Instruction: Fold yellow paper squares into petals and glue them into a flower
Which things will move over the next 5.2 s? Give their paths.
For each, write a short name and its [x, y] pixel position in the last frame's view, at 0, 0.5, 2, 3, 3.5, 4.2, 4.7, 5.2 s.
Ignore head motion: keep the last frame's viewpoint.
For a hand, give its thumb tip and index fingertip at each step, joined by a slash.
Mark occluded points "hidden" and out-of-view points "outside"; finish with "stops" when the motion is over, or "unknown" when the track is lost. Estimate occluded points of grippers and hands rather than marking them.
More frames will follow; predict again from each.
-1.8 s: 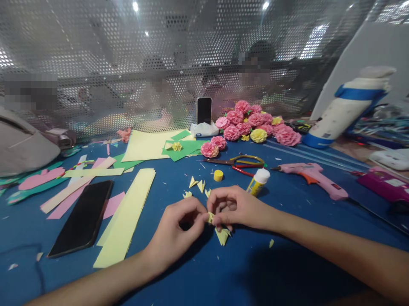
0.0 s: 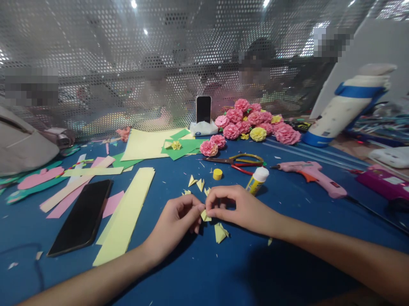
folded yellow paper petal: [206, 216] [206, 214] [203, 211] [205, 206] [205, 207] [206, 211] stops
left hand: [209, 203]/[204, 219] [216, 218]/[206, 215] [207, 199]/[201, 216] [214, 203]/[210, 212] [209, 204]/[207, 205] [211, 207]/[208, 206] [213, 210]/[202, 198] [210, 208]/[206, 208]
right hand: [203, 213]/[210, 214] [204, 217]/[211, 210] [208, 211]/[210, 211] [208, 203]/[212, 206] [207, 202]/[211, 207] [207, 206]/[210, 208] [208, 211]/[209, 207] [208, 212]/[211, 213]

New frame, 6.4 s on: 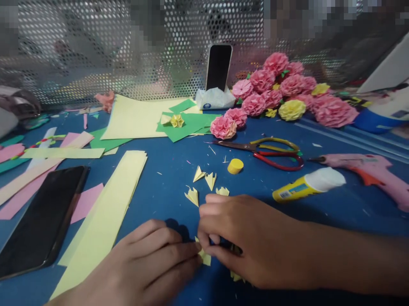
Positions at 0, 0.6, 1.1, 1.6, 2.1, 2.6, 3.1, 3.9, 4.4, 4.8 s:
folded yellow paper petal: [204, 253] [203, 260] [205, 258] [207, 258] [206, 258] [204, 253] [204, 253] [209, 257] [211, 259] [217, 265]
left hand: [185, 277]/[204, 262] [184, 275]/[204, 267] [185, 289]/[205, 273] [183, 276]/[208, 266] [189, 270]/[209, 265] [186, 280]/[206, 264] [185, 271]/[212, 262] [194, 248]/[201, 252] [203, 259]/[206, 256] [209, 268]/[206, 272]
right hand: [209, 245]/[214, 251] [207, 250]/[207, 255] [196, 247]/[205, 252] [196, 254]/[203, 250] [197, 253]/[204, 250] [205, 242]/[209, 248] [208, 238]/[210, 245] [234, 240]/[238, 249] [237, 235]/[239, 242] [237, 238]/[240, 245]

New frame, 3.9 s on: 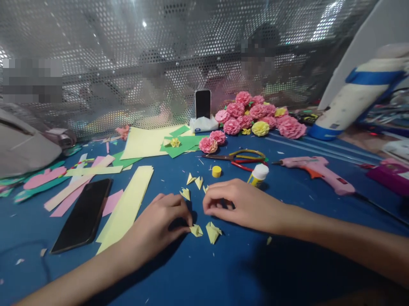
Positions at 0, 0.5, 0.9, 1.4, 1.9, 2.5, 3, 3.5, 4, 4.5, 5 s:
folded yellow paper petal: [196, 230] [198, 232] [200, 231] [210, 213] [219, 215] [222, 213] [222, 202] [215, 208] stops
cluster of joined yellow paper petals: [213, 232] [213, 232] [213, 232] [213, 232] [213, 232] [213, 240] [204, 205] stops
left hand: [186, 226]/[191, 226] [193, 233]/[194, 229] [196, 234]/[193, 234] [217, 224]/[197, 195] [224, 220]/[207, 195] [212, 247]/[216, 232] [200, 207]/[201, 202] [196, 204]/[203, 200] [199, 206]/[206, 203] [203, 209]/[205, 202] [203, 208]/[206, 200]
right hand: [209, 212]/[210, 216] [212, 210]/[212, 213] [210, 209]/[212, 213] [211, 227]/[203, 214] [218, 230]/[219, 214] [222, 223]/[221, 217] [220, 207]/[221, 206] [215, 212]/[216, 210] [215, 214]/[217, 209] [216, 212]/[218, 205] [215, 212]/[216, 208]

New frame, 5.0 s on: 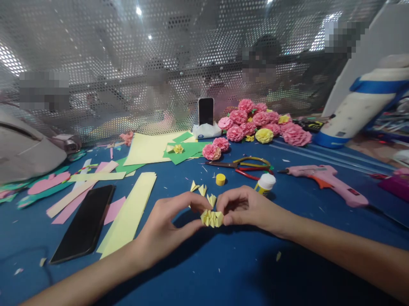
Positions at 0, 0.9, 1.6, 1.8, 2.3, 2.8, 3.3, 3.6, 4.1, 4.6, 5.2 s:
folded yellow paper petal: [219, 218] [220, 224] [221, 221] [220, 222] [220, 226] [220, 231] hidden hidden hidden hidden hidden
cluster of joined yellow paper petals: [209, 218] [210, 222] [208, 219] [208, 219] [211, 224] [213, 230] [214, 218] [215, 219] [214, 224] [214, 217] [216, 215]
left hand: [207, 220]/[210, 212] [209, 222]/[212, 217] [207, 217]/[210, 215] [206, 217]/[209, 215] [211, 223]/[214, 221] [215, 230]/[218, 225] [210, 216]/[213, 219] [212, 217]/[215, 226] [215, 222]/[216, 230] [216, 218]/[224, 222] [217, 225]/[227, 217]
right hand: [220, 224]/[221, 219] [222, 226]/[223, 221] [223, 225]/[223, 220] [223, 225]/[223, 221] [223, 228]/[222, 224] [221, 236]/[218, 224] [214, 224]/[219, 226] [215, 223]/[219, 213] [215, 231]/[222, 220] [213, 219]/[220, 212] [217, 210]/[222, 208]

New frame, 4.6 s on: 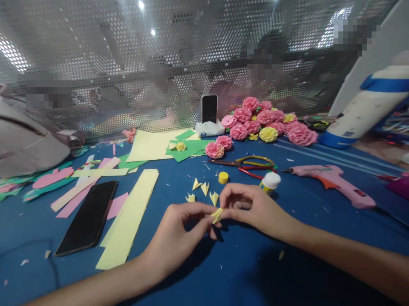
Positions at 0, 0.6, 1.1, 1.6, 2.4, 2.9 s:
cluster of joined yellow paper petals: [217, 215] [220, 213] [223, 219] [224, 223] stops
left hand: [219, 216]/[227, 220] [220, 223]/[231, 215] [214, 222]/[223, 221] [216, 227]/[220, 232] [214, 224]/[215, 230] [221, 229]/[215, 241]
right hand: [216, 217]/[224, 210] [221, 208]/[226, 206] [223, 219]/[222, 216] [228, 222]/[228, 227] [222, 220]/[227, 223] [221, 222]/[221, 226]

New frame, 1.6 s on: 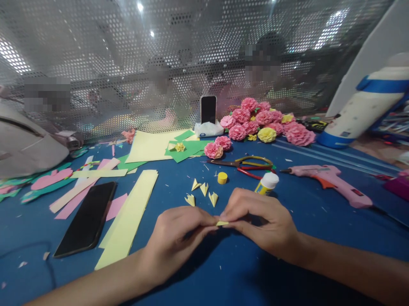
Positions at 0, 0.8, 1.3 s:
left hand: [215, 227]/[219, 232] [213, 225]/[214, 230] [220, 230]/[215, 241]

